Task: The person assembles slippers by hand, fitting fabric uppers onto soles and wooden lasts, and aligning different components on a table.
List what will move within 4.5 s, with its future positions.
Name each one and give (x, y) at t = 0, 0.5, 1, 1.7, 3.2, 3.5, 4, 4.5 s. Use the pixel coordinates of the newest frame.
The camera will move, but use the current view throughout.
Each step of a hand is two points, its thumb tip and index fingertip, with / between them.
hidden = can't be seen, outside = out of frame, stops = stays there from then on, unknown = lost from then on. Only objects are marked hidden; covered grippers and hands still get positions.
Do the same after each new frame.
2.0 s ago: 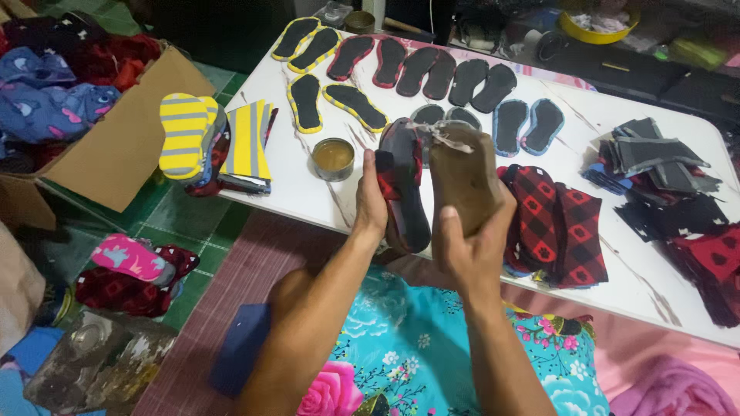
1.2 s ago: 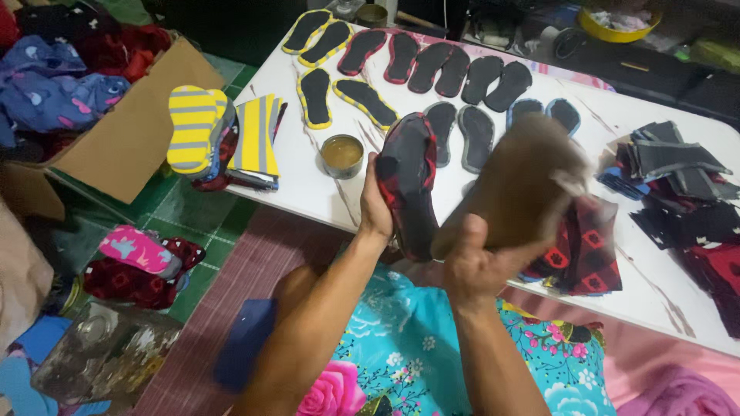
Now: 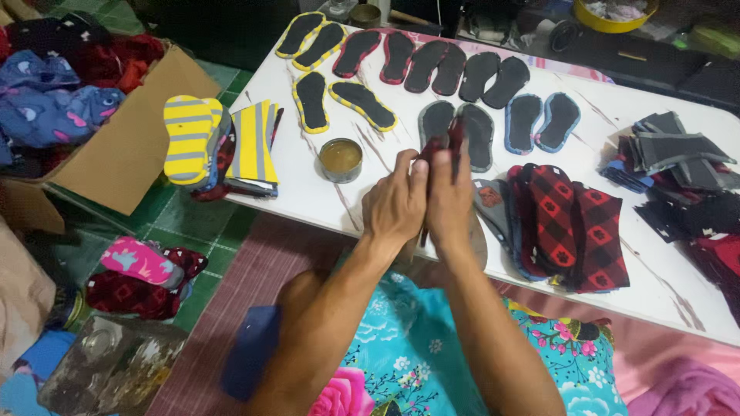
red plaid slipper: (443, 156) (506, 161) (481, 167) (429, 158) (407, 184) (398, 197) (400, 199) (388, 190)
wooden shoe last: (474, 235) (474, 235) (474, 235) (474, 235) (474, 235) (474, 235) (480, 197) (488, 224)
wooden shoe last: (372, 210) (412, 218) hidden hidden hidden (444, 191) (449, 203) (452, 199)
red plaid insole: (553, 217) (553, 217) (553, 217) (553, 217) (553, 217) (553, 217) (553, 217) (560, 188)
left hand: (419, 165)/(415, 156) (426, 177)/(427, 169) (445, 214)/(442, 194) (417, 209)/(410, 185) (405, 206)/(397, 164) (400, 210)/(379, 179) (396, 214)/(377, 180) (460, 229)/(445, 186)
right hand: (441, 151)/(454, 131) (585, 158)/(520, 119) (556, 166)/(486, 127) (434, 205)/(440, 181) (436, 209)/(489, 151) (423, 230)/(452, 188) (469, 207)/(494, 185) (537, 212)/(565, 190)

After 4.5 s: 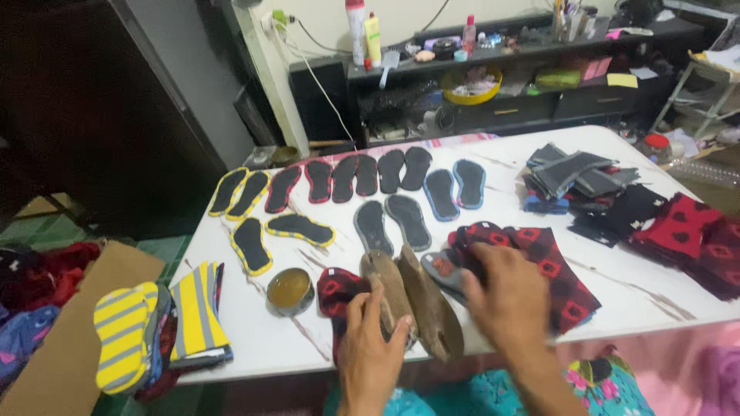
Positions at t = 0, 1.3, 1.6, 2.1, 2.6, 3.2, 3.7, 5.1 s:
wooden shoe last: (429, 305) (415, 291) (417, 299) (491, 266) (510, 332) (413, 332) (411, 332) (390, 346)
wooden shoe last: (387, 295) (394, 319) (394, 319) (394, 319) hidden hidden hidden (423, 314)
red plaid insole: (486, 240) (362, 298) (361, 308) (372, 308) (414, 307) (394, 266) (421, 258) (369, 348)
left hand: (406, 321)/(377, 284) (354, 284)/(349, 263) (350, 292)/(347, 271) (359, 287)/(364, 272) (401, 279)/(404, 266) (386, 293)/(400, 269) (404, 324)/(408, 278) (370, 309)/(374, 281)
right hand: (465, 277)/(478, 249) (407, 285)/(425, 264) (413, 281)/(426, 275) (529, 273)/(522, 245) (562, 303)/(528, 320) outside outside (433, 332)/(439, 301)

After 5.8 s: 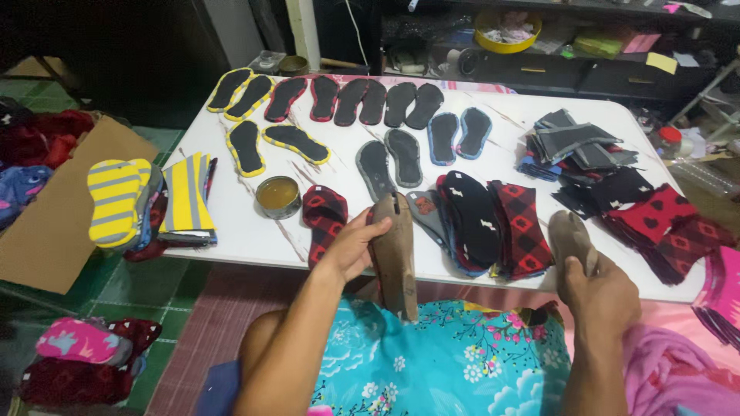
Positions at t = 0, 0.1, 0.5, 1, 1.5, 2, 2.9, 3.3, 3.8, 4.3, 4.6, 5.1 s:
wooden shoe last: (395, 254) (396, 252) (399, 245) (397, 251) (400, 250) (401, 243) (400, 232) (401, 251) (392, 250) (381, 232) (382, 232) (385, 254)
red plaid fabric strap: (521, 229) (521, 229) (521, 229) (521, 229) (522, 217) (400, 279) (342, 276) (433, 188) (364, 245) (324, 265) (330, 263) (368, 224)
left hand: (387, 220)/(393, 207) (389, 219)/(396, 205) (392, 219)/(399, 198) (392, 215)/(393, 200) (398, 218)/(401, 202) (399, 216)/(396, 201) (398, 209)/(408, 198) (395, 209)/(403, 198) (383, 215)/(385, 201) (381, 209)/(387, 198) (382, 208)/(389, 199) (376, 212)/(385, 203)
right hand: (571, 258)/(592, 248) (575, 255)/(617, 244) (391, 275)/(413, 238) (445, 250)/(457, 231) (515, 249)/(550, 242) (401, 281)/(401, 269) (391, 277)/(394, 271) (442, 209)/(438, 201) (406, 256)/(406, 242) (372, 271)/(374, 262) (374, 271)/(376, 263) (412, 233)/(413, 224)

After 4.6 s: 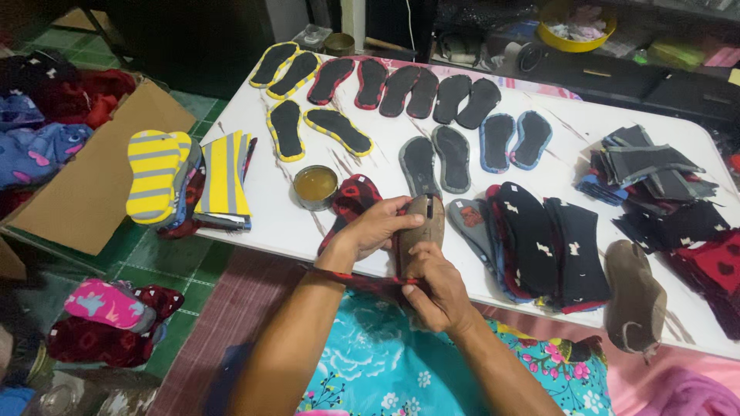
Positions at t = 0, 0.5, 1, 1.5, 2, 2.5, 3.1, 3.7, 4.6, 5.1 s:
wooden shoe last: (420, 245) (417, 266) stops
red plaid fabric strap: (364, 278) (406, 236) (405, 245) (413, 240) (420, 242) (420, 241) (430, 240) (427, 238) (428, 233) (421, 242)
left hand: (421, 218)/(428, 207) (413, 220)/(423, 210) (420, 221)/(430, 214) (402, 225)/(414, 205) (402, 239)/(423, 211) stops
right hand: (409, 289)/(413, 281) (452, 250)/(453, 240) (441, 232)/(441, 229) (437, 227)/(440, 223) (442, 229)/(444, 225) (454, 234)/(447, 231) (406, 303)/(439, 264) (410, 301)/(435, 262) (462, 260)/(507, 235) (452, 243)/(452, 243)

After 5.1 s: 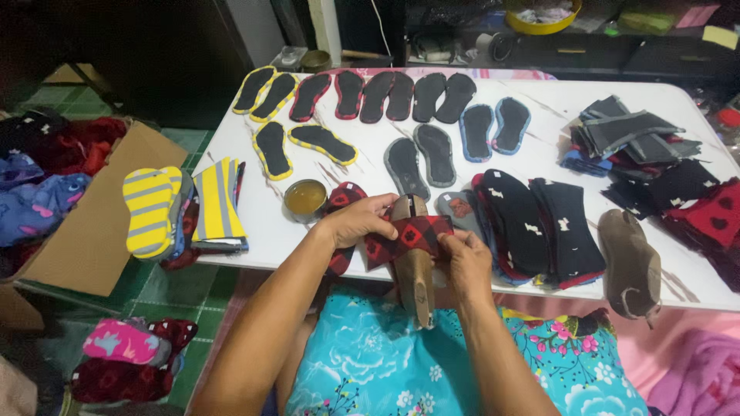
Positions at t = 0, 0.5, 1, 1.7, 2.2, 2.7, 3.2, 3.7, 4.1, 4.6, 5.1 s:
right hand: (444, 234)/(444, 235) (443, 227)/(440, 229) (440, 224)/(435, 226) (432, 221)/(426, 226) (439, 221)/(436, 223) (430, 221)/(426, 224) (431, 220)/(427, 235) (426, 236)/(426, 225) (429, 236)/(436, 221) (447, 245)/(455, 218) (395, 338)/(443, 253)

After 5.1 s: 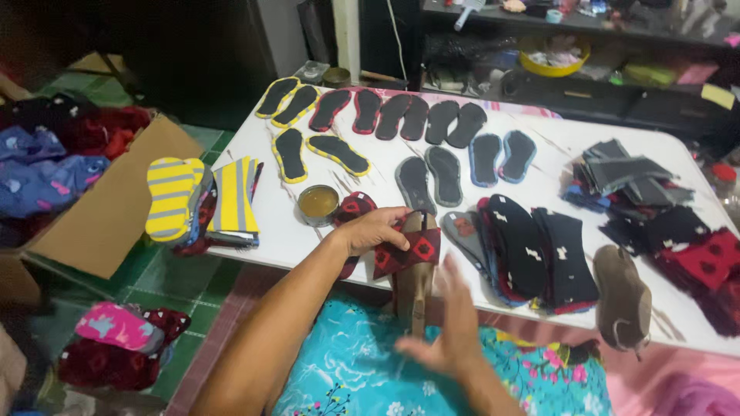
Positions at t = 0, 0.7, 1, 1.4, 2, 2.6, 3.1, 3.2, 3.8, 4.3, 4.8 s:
wooden shoe last: (415, 275) (418, 273) (420, 271) (420, 273) (420, 274) (420, 280) (421, 282) (421, 281) (422, 281) (424, 267) (417, 253)
red plaid fabric strap: (410, 251) (414, 248) (415, 248) (416, 248) (416, 250) (423, 256) (421, 258) (420, 256) (419, 257) (422, 245) (416, 231)
left hand: (405, 247)/(425, 224) (409, 245)/(431, 222) (409, 245)/(432, 220) (410, 244)/(431, 219) (411, 245)/(433, 222) (411, 250)/(406, 228) (403, 246)/(392, 253) (401, 245)/(392, 253) (395, 243)/(387, 249) (396, 235)/(391, 241) (391, 221)/(395, 218)
right hand: (396, 340)/(450, 263) (404, 316)/(440, 280) (407, 316)/(442, 278) (406, 316)/(441, 283) (402, 321)/(445, 279) (453, 229)/(433, 226) (456, 228)/(430, 226) (450, 227)/(431, 224) (458, 232)/(480, 212) (417, 282)/(453, 233) (407, 284)/(444, 249)

